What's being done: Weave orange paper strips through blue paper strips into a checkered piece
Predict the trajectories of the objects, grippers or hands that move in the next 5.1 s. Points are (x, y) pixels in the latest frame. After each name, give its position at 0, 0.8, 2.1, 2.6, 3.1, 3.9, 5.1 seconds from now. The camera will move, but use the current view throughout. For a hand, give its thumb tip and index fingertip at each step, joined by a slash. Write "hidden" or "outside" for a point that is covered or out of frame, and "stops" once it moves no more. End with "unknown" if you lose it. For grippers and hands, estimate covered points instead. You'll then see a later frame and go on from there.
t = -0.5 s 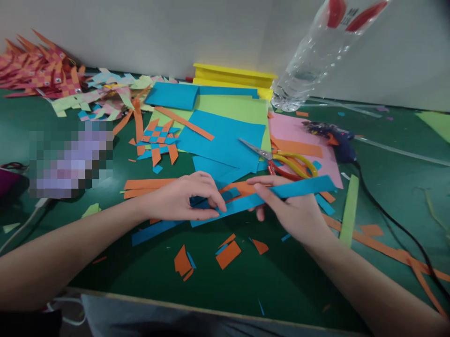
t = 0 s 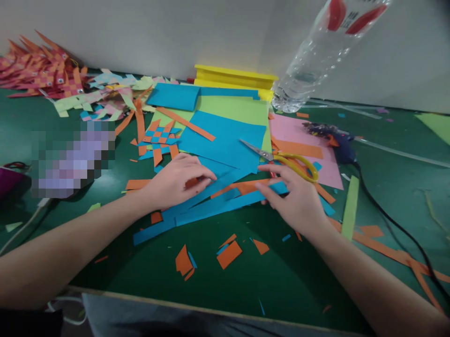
blue paper strip: (211, 188) (230, 184) (242, 169) (246, 163) (246, 163) (241, 159) (224, 171)
blue paper strip: hidden hidden (235, 172) (242, 166) (241, 166) (245, 175) (231, 164)
left hand: (210, 181)/(215, 182) (217, 196)/(220, 187) (210, 175)/(209, 169) (207, 166)/(203, 160) (204, 160)/(202, 155) (198, 154)/(200, 147) (190, 148)/(200, 154)
right hand: (257, 183)/(257, 170) (254, 188)/(246, 170) (284, 164)/(289, 158) (290, 159)/(293, 156) (291, 159)/(292, 157) (292, 158)/(288, 158) (251, 194)/(253, 173)

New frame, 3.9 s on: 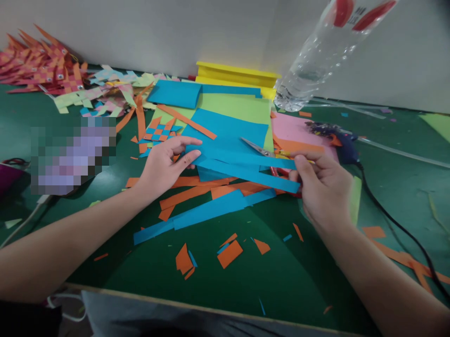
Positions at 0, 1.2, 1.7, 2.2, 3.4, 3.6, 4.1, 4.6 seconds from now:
blue paper strip: (243, 158) (226, 170) (224, 186) (240, 194) (234, 204) (234, 204) (234, 203) (240, 189)
blue paper strip: (246, 174) (233, 163) (245, 170) stops
left hand: (200, 152)/(201, 146) (192, 146)/(201, 152) (200, 154)/(208, 161) (221, 188)/(231, 170) (221, 188)/(223, 188) (222, 190)/(224, 182) (220, 186)/(220, 185) (219, 177)/(218, 180)
right hand: (295, 157)/(290, 158) (253, 194)/(255, 172) (247, 194)/(237, 182) (248, 203)/(234, 211) (242, 220)/(229, 230) (242, 221)/(229, 230) (242, 215)/(230, 222) (253, 195)/(259, 216)

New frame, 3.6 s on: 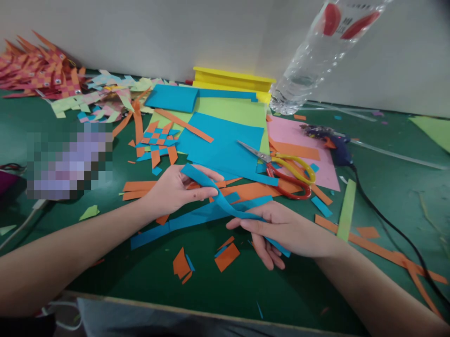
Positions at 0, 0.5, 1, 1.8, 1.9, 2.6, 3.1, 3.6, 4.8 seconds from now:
scissors with red and yellow handles: (270, 160) (270, 160) (270, 160) (270, 160) (270, 160) (280, 147) (291, 147) (255, 182) (243, 193)
blue paper strip: (231, 207) (230, 206) (236, 192) (228, 187) (228, 187) (237, 186) (228, 187) (202, 173) (232, 182)
left hand: (218, 193)/(220, 185) (217, 189)/(217, 188) (216, 180)/(214, 183) (213, 176)/(208, 188) (212, 177)/(207, 188) (213, 180)/(207, 176) (212, 177)/(207, 177) (215, 182)/(210, 179) (216, 197)/(217, 187)
right hand: (239, 223)/(226, 233) (239, 217)/(227, 225) (249, 197)/(255, 218) (281, 170)/(284, 159) (280, 171)/(284, 160) (284, 166)/(297, 149) (285, 170)/(299, 149) (263, 201)/(263, 168) (256, 210)/(254, 178)

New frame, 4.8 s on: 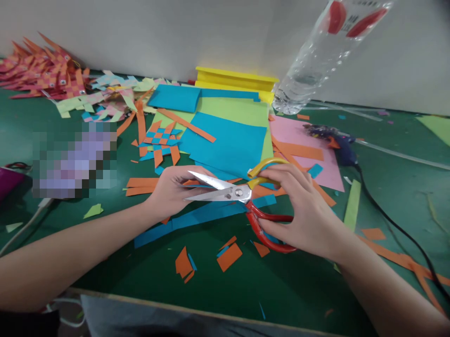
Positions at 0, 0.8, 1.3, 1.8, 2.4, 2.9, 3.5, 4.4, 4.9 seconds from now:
scissors with red and yellow handles: (246, 193) (247, 190) (246, 190) (247, 189) (279, 156) (274, 158) stops
long blue paper strip: (174, 223) (174, 223) (174, 223) (174, 223) (174, 223) (174, 223) (174, 223) (182, 223) (241, 219)
long blue paper strip: (224, 210) (224, 210) (224, 210) (224, 210) (224, 210) (224, 210) (224, 210) (226, 211) (248, 231)
blue paper strip: (235, 182) (234, 181) (233, 181) (231, 196) (232, 195) (225, 180) (220, 162) (234, 170) (257, 167)
left hand: (219, 197)/(219, 187) (220, 191)/(218, 188) (217, 191)/(215, 189) (220, 192)/(219, 191) (212, 174)/(209, 178) (210, 170)/(204, 169) (194, 154)/(193, 158) (214, 203)/(214, 196) (215, 219)/(228, 216)
right hand: (259, 210)/(256, 178) (258, 207)/(256, 180) (258, 206)/(256, 181) (260, 203)/(257, 182) (284, 172)/(292, 155) (250, 200)/(250, 186) (264, 182)/(262, 181) (274, 174)/(268, 171) (284, 169)/(277, 166)

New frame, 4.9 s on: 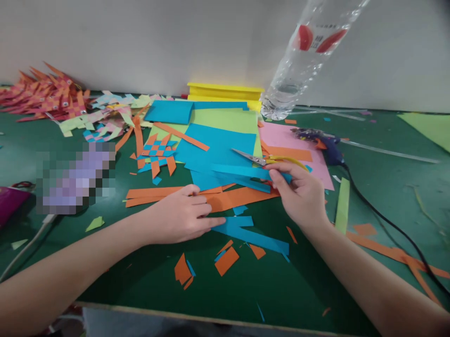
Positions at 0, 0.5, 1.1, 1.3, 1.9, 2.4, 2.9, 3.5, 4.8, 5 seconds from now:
long blue paper strip: (236, 222) (199, 223) stops
blue paper strip: (247, 171) (248, 172) (244, 179) (249, 174) (243, 178) (241, 178) (241, 174) (248, 173) (239, 177) (239, 177)
blue paper strip: (225, 178) (224, 176) (220, 174) (212, 172) (211, 173) (211, 173) (211, 173) (211, 173) hidden hidden
narrow orange paper strip: (211, 191) (211, 191) (211, 191) (211, 191) (198, 198) (201, 195) (202, 195) (201, 193) (222, 189) (223, 185)
left hand: (211, 224)/(223, 221) (195, 182)/(199, 185) (192, 177)/(196, 175) (184, 168)/(190, 166) (194, 208)/(197, 196) (197, 206)/(198, 197) (197, 201)/(196, 199) (192, 190)/(190, 195) (199, 188)/(195, 187) (197, 184)/(194, 184)
right hand: (272, 172)/(266, 170) (270, 172)/(266, 168) (261, 184)/(255, 176) (266, 178)/(261, 173) (259, 185)/(252, 179) (258, 184)/(250, 178) (260, 182)/(254, 174) (264, 178)/(259, 173) (255, 188)/(251, 182) (267, 175)/(266, 168)

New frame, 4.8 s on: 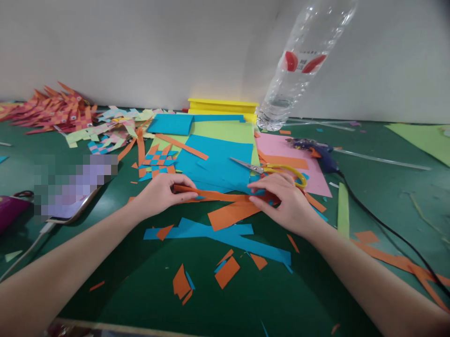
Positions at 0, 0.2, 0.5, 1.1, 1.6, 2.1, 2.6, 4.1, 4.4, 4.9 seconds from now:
scissors with red and yellow handles: (262, 169) (263, 171) (264, 171) (269, 161) (261, 175) (244, 197) stops
narrow orange paper strip: (221, 197) (223, 193) (222, 192) (222, 192) (220, 192) (211, 196) (211, 197) (210, 199) (209, 198) (221, 204)
right hand: (253, 196)/(249, 190) (265, 182)/(264, 176) (274, 179)/(276, 171) (274, 178)/(279, 164) (263, 195)/(265, 171) (254, 212)/(252, 187) (257, 215)/(252, 191) (259, 216)/(250, 194) stops

